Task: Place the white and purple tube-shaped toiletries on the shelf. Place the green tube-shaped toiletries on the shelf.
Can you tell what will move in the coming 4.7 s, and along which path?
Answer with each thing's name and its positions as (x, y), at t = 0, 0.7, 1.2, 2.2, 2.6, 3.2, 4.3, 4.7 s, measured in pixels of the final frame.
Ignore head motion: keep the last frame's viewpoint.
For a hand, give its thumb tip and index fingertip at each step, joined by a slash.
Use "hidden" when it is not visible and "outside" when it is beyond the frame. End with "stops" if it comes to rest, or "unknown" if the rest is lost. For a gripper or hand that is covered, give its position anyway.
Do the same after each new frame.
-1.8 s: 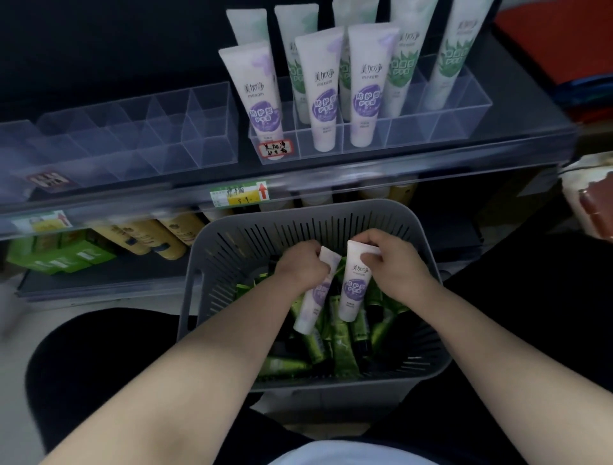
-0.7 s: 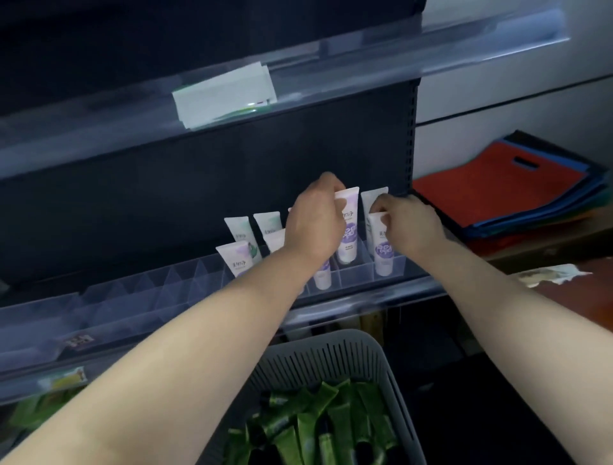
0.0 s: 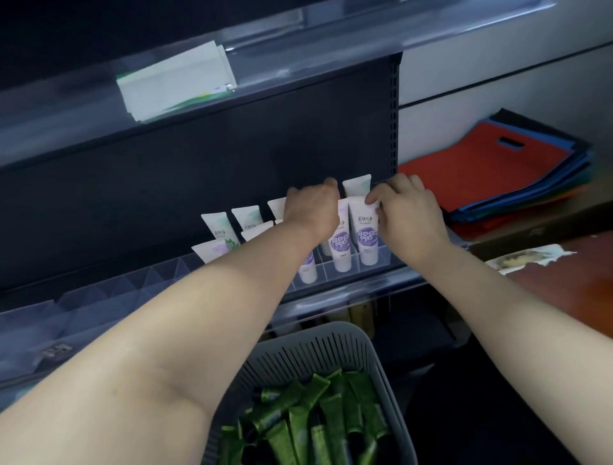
white and purple tube: (340, 237) (311, 247) stops
gray plastic basket: (311, 407) (311, 407) (296, 423) (206, 450) (209, 451) (206, 454) outside outside
left hand: (325, 205)/(331, 196) (316, 256)/(326, 238) (218, 428)/(217, 383) outside/(86, 449) outside/(89, 442) (76, 460)/(88, 450) (62, 461)/(70, 455) outside
right hand: (391, 217)/(377, 203) (365, 304)/(350, 294) (347, 402)/(340, 371) (222, 439)/(228, 413) (197, 410)/(205, 401) (179, 397)/(190, 395) (207, 424)/(220, 421) (153, 453)/(167, 458)

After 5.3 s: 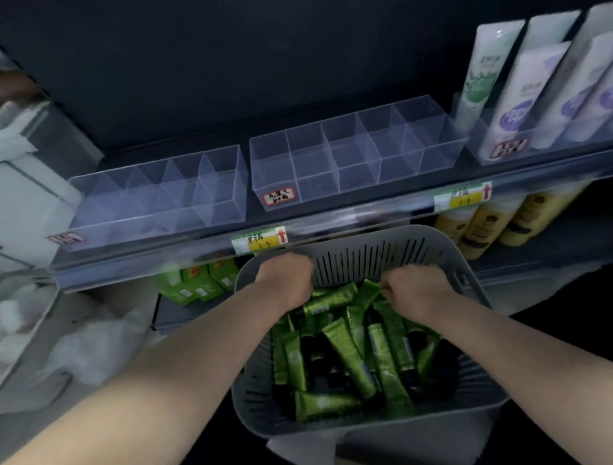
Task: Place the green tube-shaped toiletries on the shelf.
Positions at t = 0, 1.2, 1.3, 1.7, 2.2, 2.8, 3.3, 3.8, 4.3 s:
green tube: (350, 358) (344, 365) (344, 365) (341, 348) (363, 199) (393, 44) (409, 87) stops
green tube: hidden (379, 319) (371, 319) (370, 305) (409, 195) (423, 105) (422, 113) (424, 109) (435, 90)
left hand: (305, 281)/(306, 280) (328, 325)/(325, 328) (331, 325)/(325, 329) (321, 327)/(319, 323) (338, 160)/(347, 168) outside/(384, 1) (407, 38)/(418, 46) (404, 32)/(412, 28) (384, 82)/(389, 66)
right hand: (387, 285)/(386, 289) (393, 289)/(383, 287) (384, 295)/(377, 293) (378, 279)/(367, 279) (453, 148)/(441, 147) (461, 44)/(442, 41) (469, 52)/(444, 35) (475, 47)/(452, 24) (450, 90)/(425, 77)

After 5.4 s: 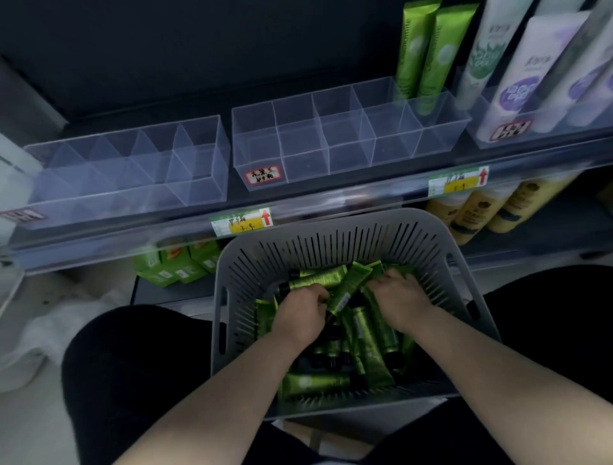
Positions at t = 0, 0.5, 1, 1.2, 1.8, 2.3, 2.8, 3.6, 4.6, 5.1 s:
green tube: hidden hidden hidden hidden hidden (345, 322) (349, 267) (378, 28) (363, 60) (363, 60)
green tube: hidden hidden hidden hidden (377, 337) (370, 338) (380, 277) (422, 72) (379, 77) (382, 75)
left hand: (322, 299)/(326, 290) (327, 299)/(331, 288) (345, 294)/(345, 286) (342, 300)/(342, 285) (361, 284)/(345, 281) (361, 299)/(351, 299) (354, 249)/(354, 235) outside (334, 74)/(344, 42) (339, 93)/(352, 59)
right hand: (391, 298)/(371, 284) (381, 295)/(366, 289) (387, 302)/(386, 300) (409, 307)/(379, 291) (401, 313)/(367, 296) (372, 317)/(371, 304) (380, 260)/(378, 249) outside (402, 31)/(385, 11) (413, 34)/(390, 3)

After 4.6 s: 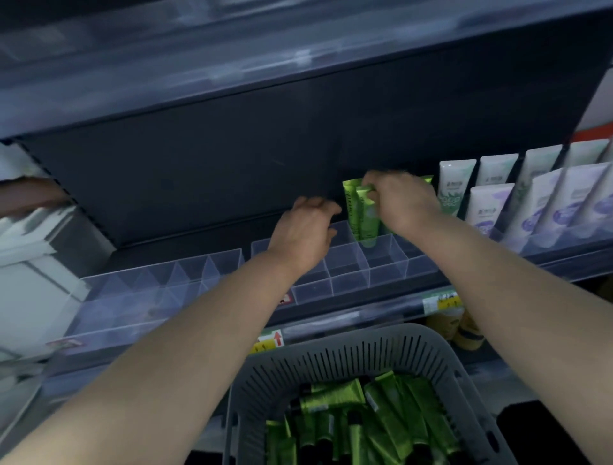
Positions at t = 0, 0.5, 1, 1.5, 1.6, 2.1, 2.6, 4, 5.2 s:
green tube: hidden hidden hidden hidden hidden hidden (355, 444) (381, 300) (417, 217)
green tube: hidden hidden hidden hidden hidden (394, 415) (403, 416) (435, 315) (441, 213)
left hand: (331, 225)/(337, 202) (336, 241)/(344, 215) (336, 347)/(348, 324) (356, 426)/(362, 403) (361, 423)/(369, 403) (343, 425)/(348, 405) (356, 414)/(353, 400) (379, 271)/(381, 261) (396, 207)/(406, 200)
right hand: (379, 195)/(365, 182) (386, 200)/(367, 182) (394, 350)/(378, 334) (435, 429)/(415, 407) (431, 442)/(416, 421) (382, 435)/(387, 397) (389, 399)/(385, 376) (448, 295)/(442, 287) (460, 179)/(452, 170)

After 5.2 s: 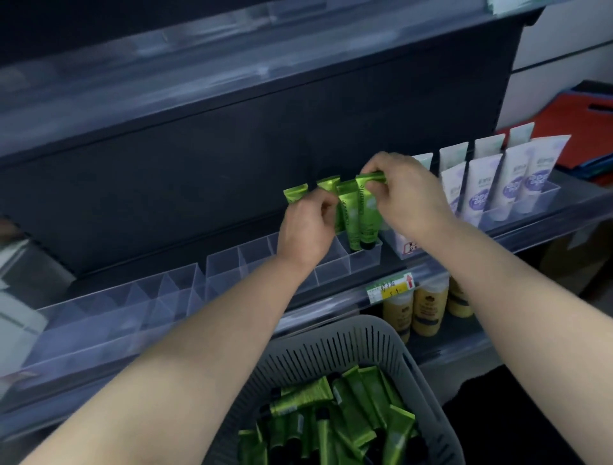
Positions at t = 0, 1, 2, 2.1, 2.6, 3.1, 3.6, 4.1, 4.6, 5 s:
green tube: (370, 210) (353, 227) (362, 221) stops
green tube: hidden hidden hidden hidden outside (323, 439) (306, 380) (302, 220) (318, 232) (314, 230)
green tube: hidden hidden hidden hidden (351, 398) (347, 400) (345, 365) (360, 279) (365, 274) (335, 236)
left hand: (326, 208)/(334, 201) (311, 258)/(320, 248) (301, 399)/(306, 387) (300, 402)/(305, 392) (315, 445)/(312, 452) (320, 463)/outside (287, 359)/(291, 354) (280, 200)/(287, 197) (310, 207)/(314, 197) (292, 222)/(298, 212)
right hand: (371, 179)/(365, 171) (355, 212)/(338, 203) (341, 438)/(345, 396) (344, 452)/(345, 398) (364, 402)/(359, 383) (344, 393)/(340, 382) (338, 347)/(330, 333) (354, 251)/(346, 241) (358, 245)/(348, 235) (328, 202)/(319, 192)

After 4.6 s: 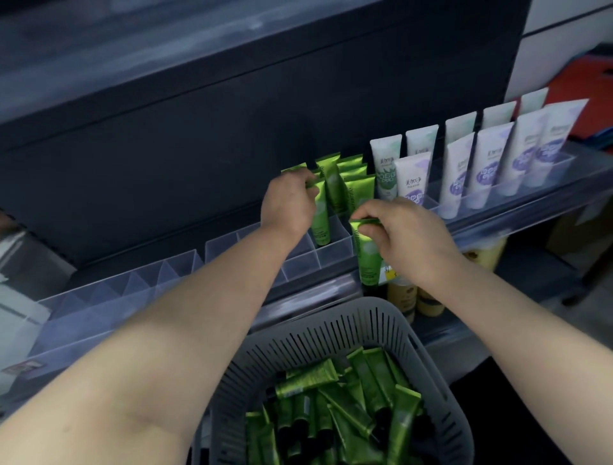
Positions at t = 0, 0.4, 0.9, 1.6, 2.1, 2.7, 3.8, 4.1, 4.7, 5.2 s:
green tube: (369, 254) (338, 214) (327, 212) (334, 208) (334, 208) (334, 208) (334, 208) (334, 208) (334, 208) hidden
green tube: hidden hidden hidden hidden hidden (309, 378) (302, 346) (276, 284) (259, 196) (267, 206)
green tube: hidden hidden hidden hidden hidden hidden (342, 354) (327, 297) (331, 263) (308, 246)
left hand: (310, 186)/(313, 176) (291, 202)/(297, 192) (281, 226)/(289, 214) (289, 268)/(297, 252) (301, 364)/(307, 350) (297, 384)/(302, 372) (307, 338)/(302, 336) (274, 253)/(273, 259) (242, 173)/(246, 172) (249, 186)/(246, 167)
right hand: (361, 223)/(350, 213) (327, 178)/(318, 168) (315, 182)/(302, 172) (322, 238)/(305, 225) (354, 377)/(334, 371) (341, 404)/(333, 373) (336, 335)/(330, 326) (321, 273)/(313, 260) (324, 239)/(316, 230) (303, 223)/(294, 212)

